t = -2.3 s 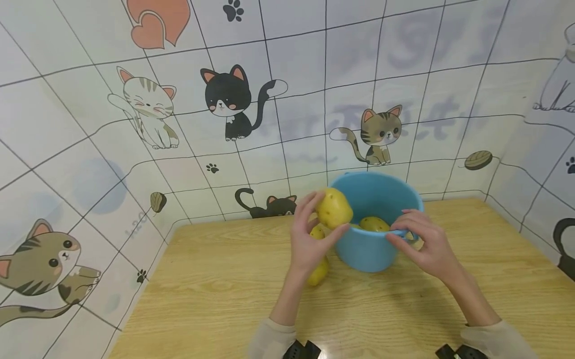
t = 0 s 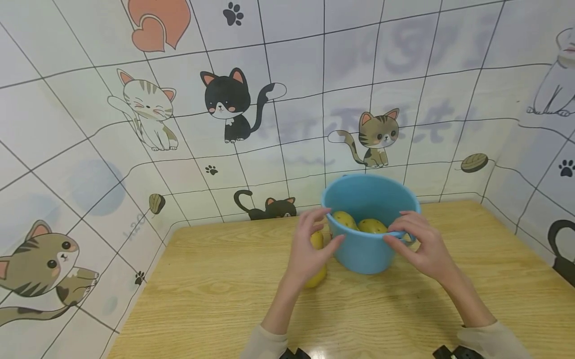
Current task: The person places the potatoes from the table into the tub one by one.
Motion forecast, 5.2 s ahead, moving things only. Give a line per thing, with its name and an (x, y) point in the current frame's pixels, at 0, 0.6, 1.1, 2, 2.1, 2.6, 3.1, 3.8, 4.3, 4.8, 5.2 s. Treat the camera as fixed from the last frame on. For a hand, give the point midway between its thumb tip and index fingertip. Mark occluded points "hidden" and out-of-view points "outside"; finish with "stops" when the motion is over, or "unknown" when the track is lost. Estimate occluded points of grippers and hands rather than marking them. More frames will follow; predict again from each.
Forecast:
yellow potato: (316, 274) (316, 274) (316, 274) (316, 274) (313, 269) (312, 269) (312, 268) (311, 263) (309, 254) (308, 239) (303, 225)
left hand: (341, 224) (331, 231) (325, 238) (320, 258) (319, 261) (315, 267) (316, 268) (315, 262) (313, 253) (311, 238) (306, 225)

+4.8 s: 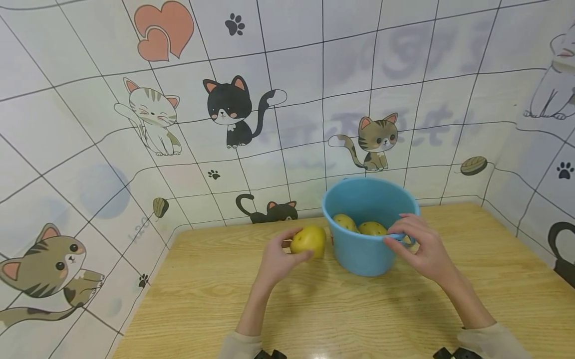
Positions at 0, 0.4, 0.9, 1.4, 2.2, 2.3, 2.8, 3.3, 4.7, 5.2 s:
yellow potato: (308, 241) (303, 227) (310, 217) (327, 211) (343, 204) (344, 207) (385, 225) stops
left hand: (312, 241) (306, 227) (313, 219) (328, 213) (346, 205) (345, 204) (350, 210) (334, 213) (310, 222) (310, 227)

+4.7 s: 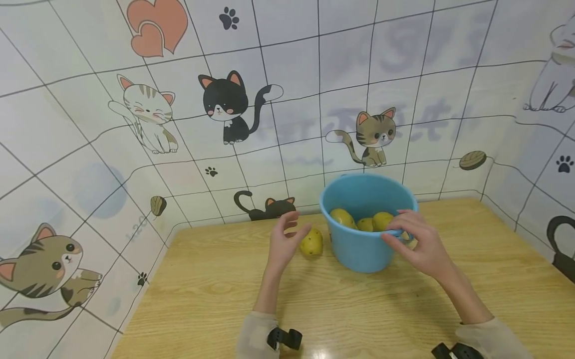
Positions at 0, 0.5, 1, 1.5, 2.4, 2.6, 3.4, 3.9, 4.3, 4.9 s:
yellow potato: (311, 242) (311, 242) (311, 240) (311, 240) (313, 243) (312, 243) (305, 230) (299, 220) (300, 213) (311, 204)
left hand: (309, 219) (308, 224) (316, 232) (316, 237) (319, 240) (318, 241) (310, 227) (304, 218) (305, 210) (315, 201)

